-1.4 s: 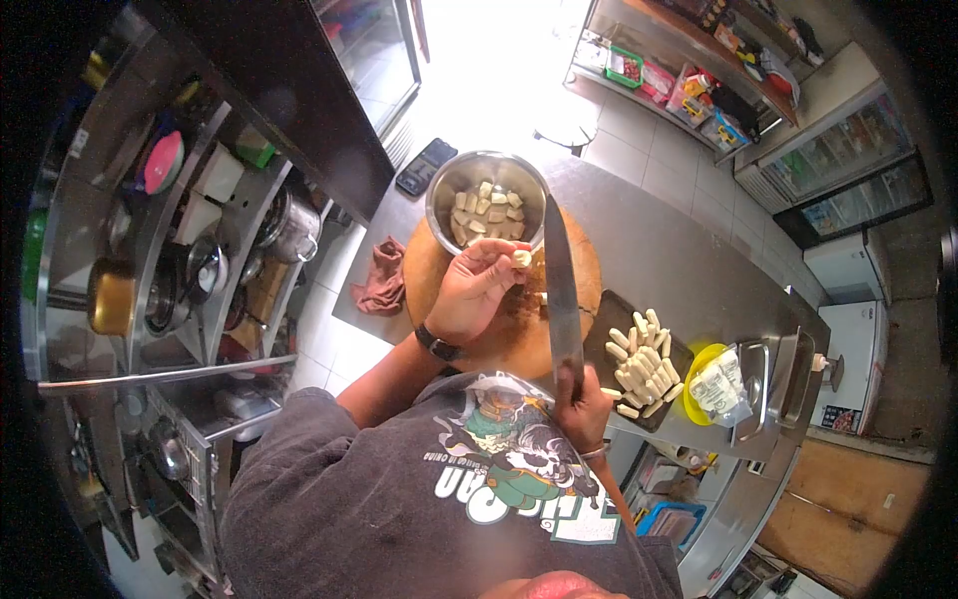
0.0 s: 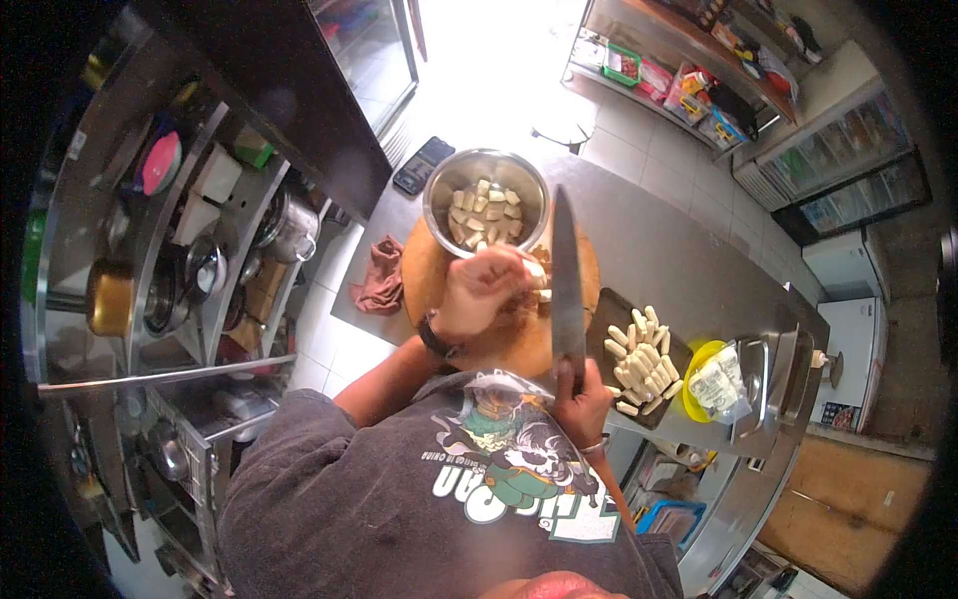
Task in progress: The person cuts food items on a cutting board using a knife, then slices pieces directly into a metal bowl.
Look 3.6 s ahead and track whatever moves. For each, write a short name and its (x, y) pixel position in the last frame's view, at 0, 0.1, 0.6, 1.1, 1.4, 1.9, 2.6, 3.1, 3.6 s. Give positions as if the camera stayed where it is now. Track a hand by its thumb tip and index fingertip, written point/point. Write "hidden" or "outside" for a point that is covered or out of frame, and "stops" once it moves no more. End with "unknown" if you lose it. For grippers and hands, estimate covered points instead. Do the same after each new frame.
large kitchen knife: (567, 292) (585, 290) (602, 296) (569, 294) (559, 294) (558, 295) (581, 294) (553, 294) (553, 295)
peeled banana piece: (534, 271) (517, 238) hidden hidden hidden hidden hidden hidden hidden
peeled banana piece: (545, 295) (545, 295) (539, 275) (532, 252) (526, 249) (536, 269) (534, 265) (522, 249) (528, 280)
left hand: (526, 284)/(525, 274) (516, 252)/(513, 246) (547, 308)/(552, 289) (515, 251)/(536, 243) (504, 244)/(532, 239) (519, 261)/(535, 253) (524, 273)/(533, 265) (508, 250)/(523, 233) (529, 284)/(536, 276)
right hand: (562, 364)/(567, 371) (572, 363)/(575, 371) (583, 368)/(584, 372) (565, 367)/(571, 371) (561, 369)/(567, 374) (559, 369)/(566, 373) (568, 368)/(573, 371) (558, 370)/(565, 375) (557, 369)/(564, 374)

